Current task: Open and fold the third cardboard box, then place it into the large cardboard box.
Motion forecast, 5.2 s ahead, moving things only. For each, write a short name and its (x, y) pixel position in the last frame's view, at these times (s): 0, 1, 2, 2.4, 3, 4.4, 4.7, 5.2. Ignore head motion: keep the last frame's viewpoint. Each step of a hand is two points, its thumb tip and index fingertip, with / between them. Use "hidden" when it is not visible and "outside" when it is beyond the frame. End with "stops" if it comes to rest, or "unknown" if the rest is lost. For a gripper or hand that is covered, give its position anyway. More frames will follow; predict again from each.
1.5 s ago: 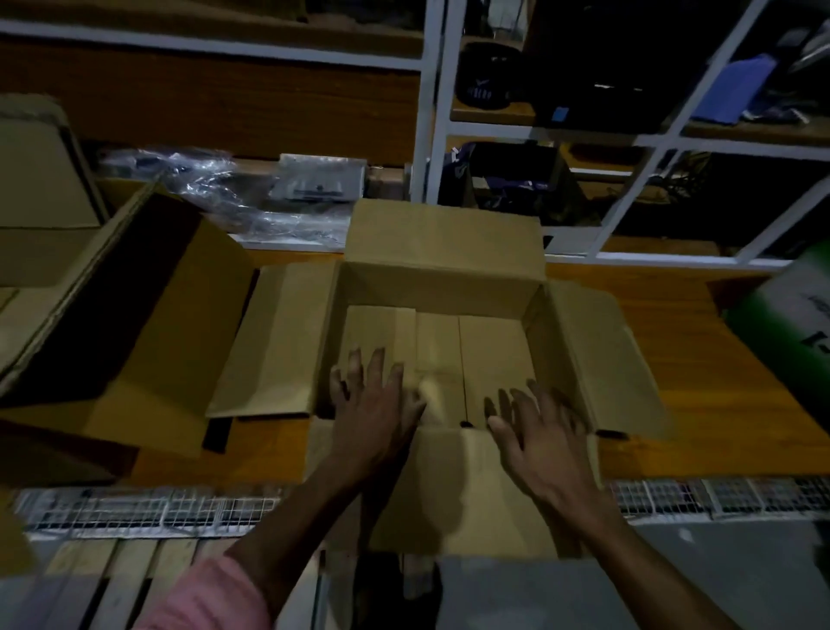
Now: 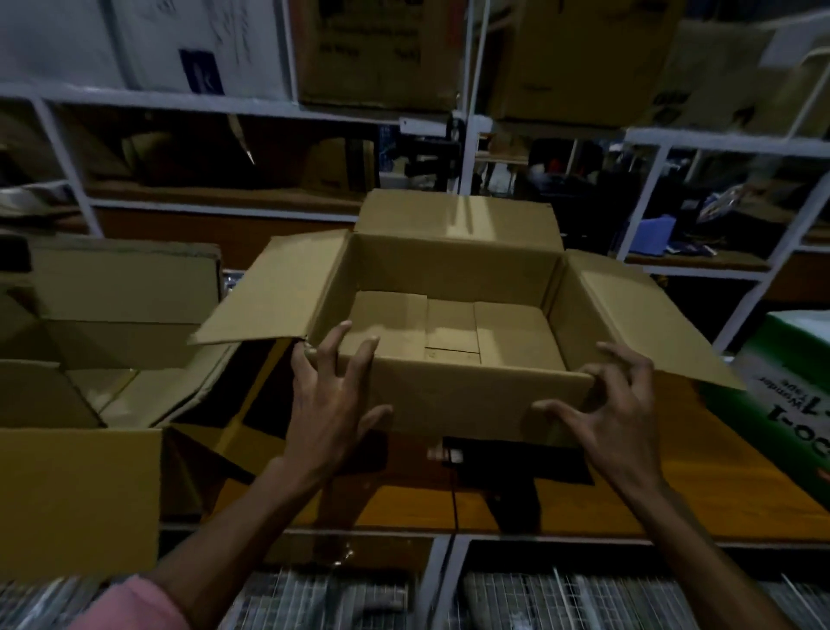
plain brown cardboard box: (451, 338) outside (26, 309) (44, 333) (37, 351) (68, 364) stops
left hand: (387, 414)/(371, 338) outside outside outside outside (48, 318)/(62, 273) (45, 297)/(72, 253) (238, 387)/(255, 317)
right hand: (541, 407)/(581, 373) outside/(95, 234) (43, 326)/(92, 302) (72, 314)/(97, 318) (84, 361)/(96, 363) (68, 309)/(97, 269) (81, 286)/(129, 252) (256, 366)/(325, 337)

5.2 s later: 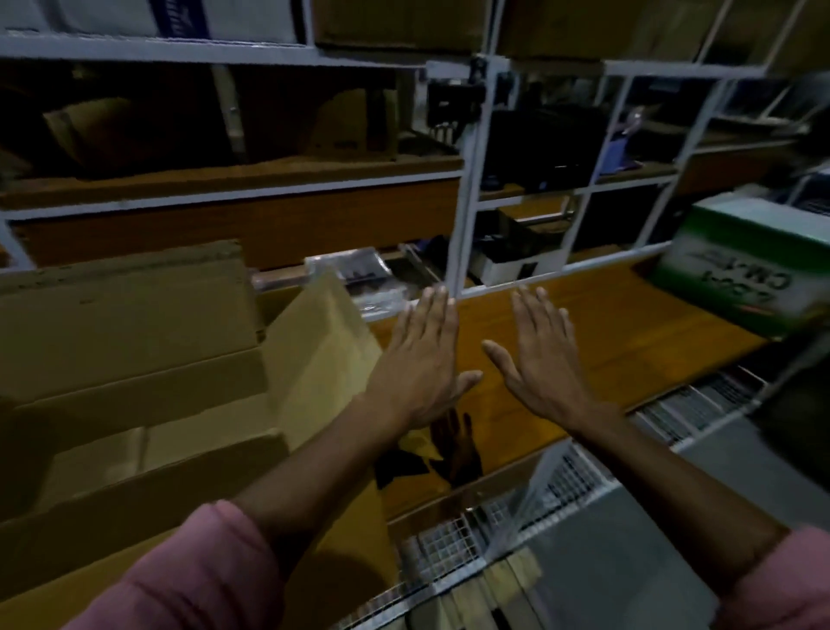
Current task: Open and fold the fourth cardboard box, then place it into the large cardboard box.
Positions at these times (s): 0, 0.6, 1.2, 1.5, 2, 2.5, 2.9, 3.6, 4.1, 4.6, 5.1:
green and white CM-1 tape box: (752, 264) (752, 264) (752, 264) (752, 264) (763, 252) (723, 262) (696, 257) (630, 285) (598, 299) (559, 314) (523, 325)
left hand: (481, 366)/(451, 296) (670, 348)/(646, 301) (732, 309)/(720, 275) (752, 298)/(741, 267) (779, 268)/(781, 236) (758, 251)/(750, 229) (741, 266)/(716, 248) (674, 283)/(653, 271) (652, 293)/(618, 289) (644, 314)/(608, 311) (611, 320)/(578, 322)
right hand: (487, 340)/(515, 297) (709, 341)/(719, 323) (772, 292)/(785, 285) (783, 274)/(791, 272) (799, 252)/(814, 243) (772, 277)/(767, 276) (740, 276)/(744, 262) (693, 270)/(678, 276) (684, 284)/(670, 273) (650, 283)/(630, 275) (592, 289)/(580, 282)

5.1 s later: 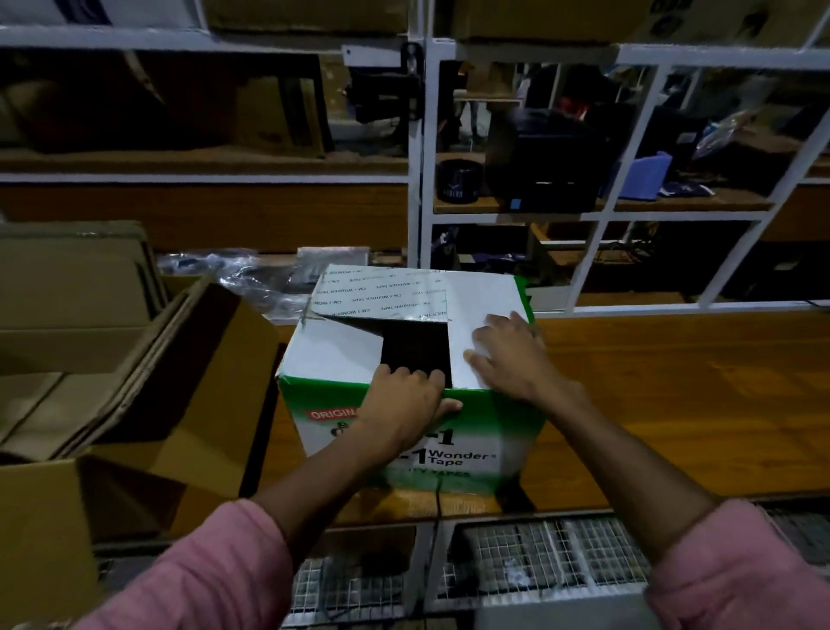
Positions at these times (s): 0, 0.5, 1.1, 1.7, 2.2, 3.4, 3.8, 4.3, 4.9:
green and white CM-1 tape box: (412, 370) (408, 378) (406, 376) (428, 395) (433, 380) (428, 379) (435, 387) (431, 393) (410, 363)
left hand: (458, 397)/(429, 387) (384, 367)/(377, 371) (431, 366)/(418, 379) (451, 388)/(441, 399) (417, 351)/(404, 297) (427, 362)/(403, 367) (390, 320)/(376, 317) (320, 365)/(309, 341) (314, 340)/(308, 330)
right hand: (469, 349)/(473, 336) (407, 337)/(439, 306) (537, 370)/(540, 368) (549, 361)/(548, 347) (432, 330)/(434, 276) (438, 359)/(439, 367) (409, 393)/(428, 417) (406, 405)/(413, 421) (398, 369)/(419, 410)

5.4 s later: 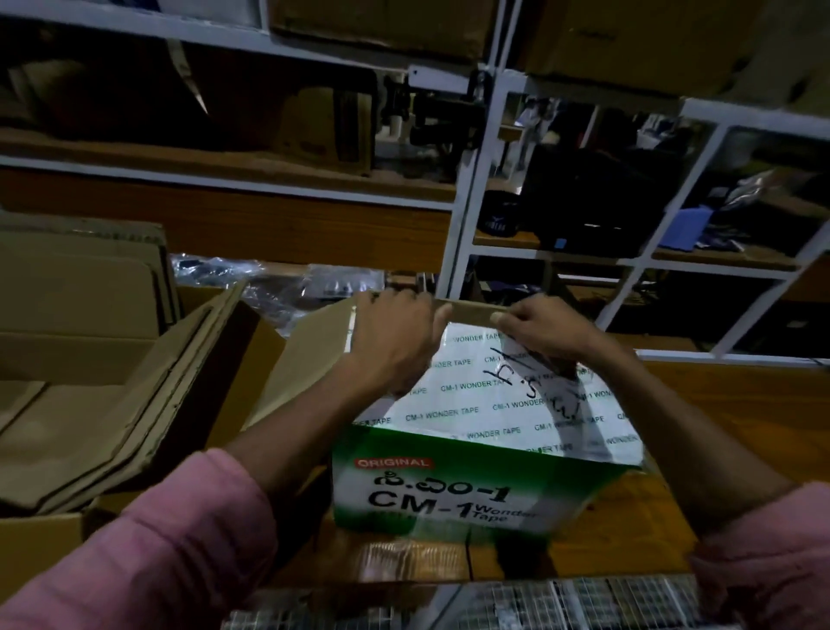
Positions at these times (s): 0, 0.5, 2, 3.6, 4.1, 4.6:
green and white CM-1 tape box: (467, 409) (444, 398) (451, 398) (165, 137) (137, 225) (117, 287)
left hand: (448, 302)/(423, 320) (486, 471)/(459, 465) (408, 524)/(380, 411) unknown
right hand: (492, 317)/(511, 344) (535, 456)/(526, 451) (529, 514)/(582, 428) outside unknown

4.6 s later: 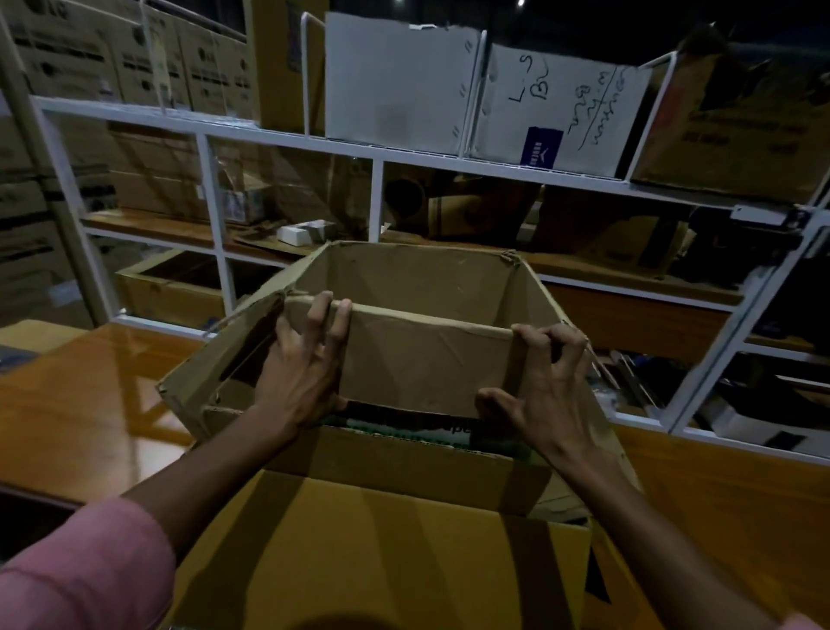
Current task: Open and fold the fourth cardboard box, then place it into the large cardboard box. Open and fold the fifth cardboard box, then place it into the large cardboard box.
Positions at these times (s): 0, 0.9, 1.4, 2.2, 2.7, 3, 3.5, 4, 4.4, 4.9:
green and white CM-1 tape box: (412, 344) (400, 362) (402, 374) (397, 382) (355, 357) stops
left hand: (348, 414)/(344, 308) (305, 440)/(305, 319) (287, 457)/(318, 341) (379, 410)/(367, 371) (580, 446)/(574, 386) (792, 527)/(784, 461) outside outside outside outside
right hand: (483, 393)/(519, 325) (440, 391)/(470, 343) (460, 406)/(479, 371) (463, 406)/(488, 384) (589, 419)/(609, 377) (811, 502)/(814, 462) outside outside outside outside

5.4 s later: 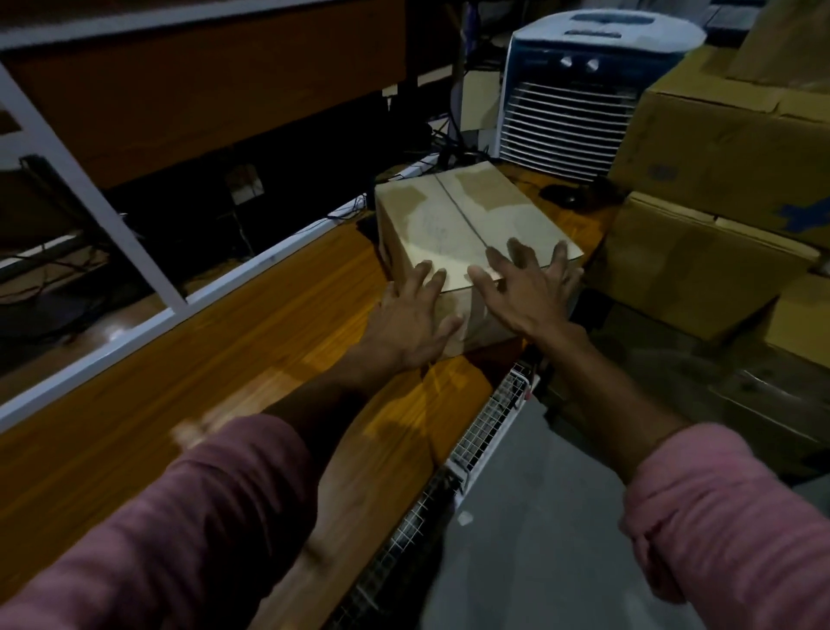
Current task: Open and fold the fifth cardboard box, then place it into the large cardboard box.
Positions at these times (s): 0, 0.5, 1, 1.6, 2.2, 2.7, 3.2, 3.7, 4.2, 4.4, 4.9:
small taped beige cardboard box: (473, 253) (319, 325) (115, 490) outside hidden hidden hidden hidden hidden hidden hidden
left hand: (459, 313)/(438, 268) (276, 373)/(266, 376) outside outside unknown
right hand: (477, 268)/(491, 251) (297, 378)/(315, 348) (53, 525)/(107, 470) outside unknown

